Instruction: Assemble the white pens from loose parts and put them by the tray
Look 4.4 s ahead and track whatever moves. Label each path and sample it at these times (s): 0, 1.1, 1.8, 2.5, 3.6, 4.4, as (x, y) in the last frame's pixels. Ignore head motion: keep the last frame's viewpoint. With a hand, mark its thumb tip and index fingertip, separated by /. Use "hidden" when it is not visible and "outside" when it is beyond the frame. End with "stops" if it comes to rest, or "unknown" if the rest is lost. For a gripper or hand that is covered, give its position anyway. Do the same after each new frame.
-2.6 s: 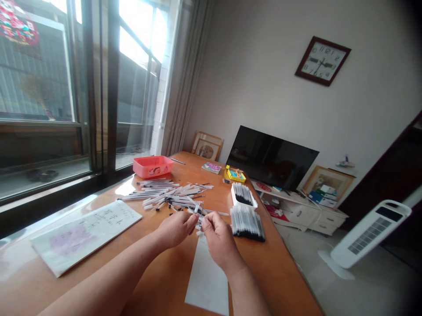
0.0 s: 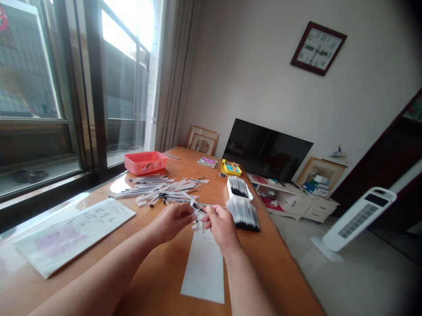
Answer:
white pen: (200, 210) (163, 220) (170, 211) (184, 209) (190, 207) (192, 207)
left hand: (198, 217)/(192, 221) (175, 188)/(174, 202) (175, 192)/(178, 193) (174, 190)/(177, 189) (184, 195)/(183, 198) (186, 195)/(185, 199)
right hand: (209, 206)/(205, 215) (219, 226)/(223, 230) (218, 238)/(220, 235) (193, 225)/(194, 224) (198, 213)/(197, 216) (199, 212)/(199, 215)

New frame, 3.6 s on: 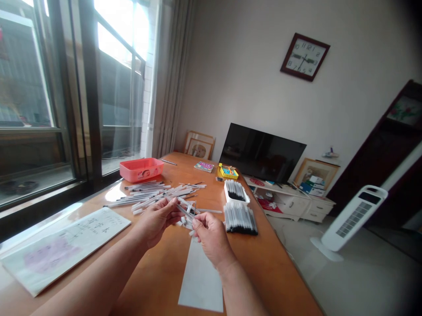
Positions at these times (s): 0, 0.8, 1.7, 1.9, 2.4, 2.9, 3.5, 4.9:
white pen: (187, 213) (188, 213) (205, 208) (206, 207) (237, 200) (250, 208) (249, 214) hidden
left hand: (180, 201)/(179, 205) (182, 202)/(182, 205) (192, 213)/(187, 216) (196, 217)/(191, 221) (194, 215)/(189, 221) stops
right hand: (194, 219)/(194, 223) (196, 218)/(195, 221) (197, 213)/(195, 214) (197, 216)/(195, 218) (236, 208)/(235, 211) (254, 218)/(254, 215) (252, 221)/(251, 219) (199, 225)/(198, 228)

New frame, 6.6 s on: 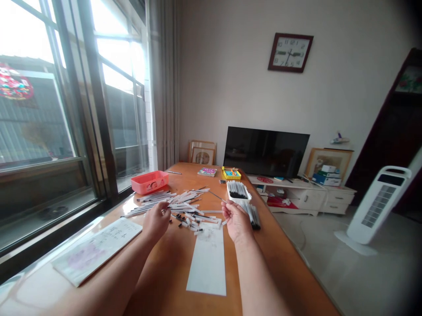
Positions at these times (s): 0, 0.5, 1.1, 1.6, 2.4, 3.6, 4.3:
thin pen refill: (218, 197) (220, 197) (223, 202) (221, 203) (218, 206) (211, 211) hidden
left hand: (169, 208)/(169, 206) (165, 204)/(165, 201) (192, 210)/(199, 209) (193, 212)/(197, 211) (197, 219)/(199, 220) (199, 220)/(201, 222) (197, 218)/(199, 218)
right hand: (227, 204)/(228, 202) (234, 199)/(234, 202) (236, 200)/(236, 202) (235, 200)/(235, 203) (236, 197)/(235, 202) (221, 202)/(217, 208) (209, 218)/(204, 207)

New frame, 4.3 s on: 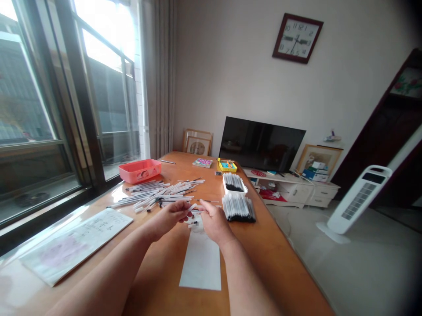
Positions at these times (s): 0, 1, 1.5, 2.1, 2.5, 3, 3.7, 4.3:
white pen: (191, 208) (181, 203) (183, 204) (189, 211) (191, 213) stops
left hand: (192, 212)/(194, 212) (184, 206)/(185, 208) (186, 206)/(187, 208) (191, 214)/(193, 216) (191, 215)/(192, 218) (191, 217)/(193, 218) stops
right hand: (204, 212)/(199, 200) (199, 222)/(196, 224) (198, 216)/(198, 217) (199, 209)/(199, 208) (199, 211)/(198, 209) (198, 212)/(197, 210) (196, 209)/(199, 217) (196, 208)/(200, 218)

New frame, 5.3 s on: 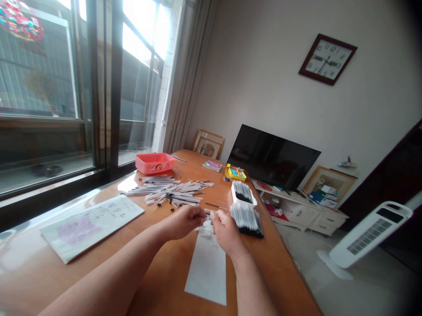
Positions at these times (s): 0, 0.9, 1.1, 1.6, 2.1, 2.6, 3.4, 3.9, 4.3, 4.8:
white pen: (207, 215) (209, 215) (209, 215) (209, 216) (210, 213) (216, 210) (218, 209) (213, 210) (206, 204) (202, 206)
right hand: (212, 212)/(215, 226) (217, 209)/(217, 223) (217, 208)/(218, 223) (217, 209)/(216, 223) (214, 208)/(213, 223) (234, 204)/(231, 217) (236, 203)/(233, 216) (230, 204)/(226, 209) (224, 205)/(221, 207) (213, 211)/(213, 211)

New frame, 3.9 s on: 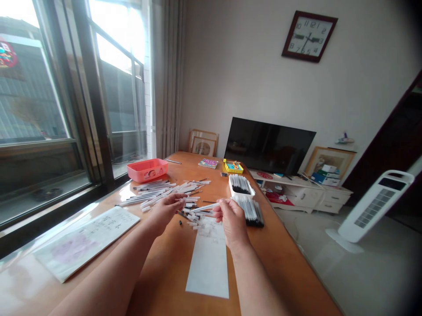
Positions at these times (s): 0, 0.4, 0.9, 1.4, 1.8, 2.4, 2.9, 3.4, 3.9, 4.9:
white pen: (205, 208) (198, 203) (194, 206) (192, 207) (194, 207) (193, 206) (242, 203) (244, 204) hidden hidden
left hand: (188, 201)/(188, 199) (181, 199)/(178, 198) (183, 200)/(180, 198) (189, 198)/(186, 200) (191, 197)/(187, 201) (182, 194)/(179, 194) (183, 193)/(180, 194) (181, 193)/(179, 195) (182, 193)/(179, 196) (177, 207)/(175, 205)
right hand: (222, 199)/(219, 205) (214, 201)/(213, 204) (205, 209)/(206, 208) (197, 216)/(197, 216) (198, 214)/(199, 214) (206, 213)/(205, 220) (245, 203)/(246, 210) (247, 209)/(247, 214) (250, 206)/(250, 211) (212, 218)/(209, 218)

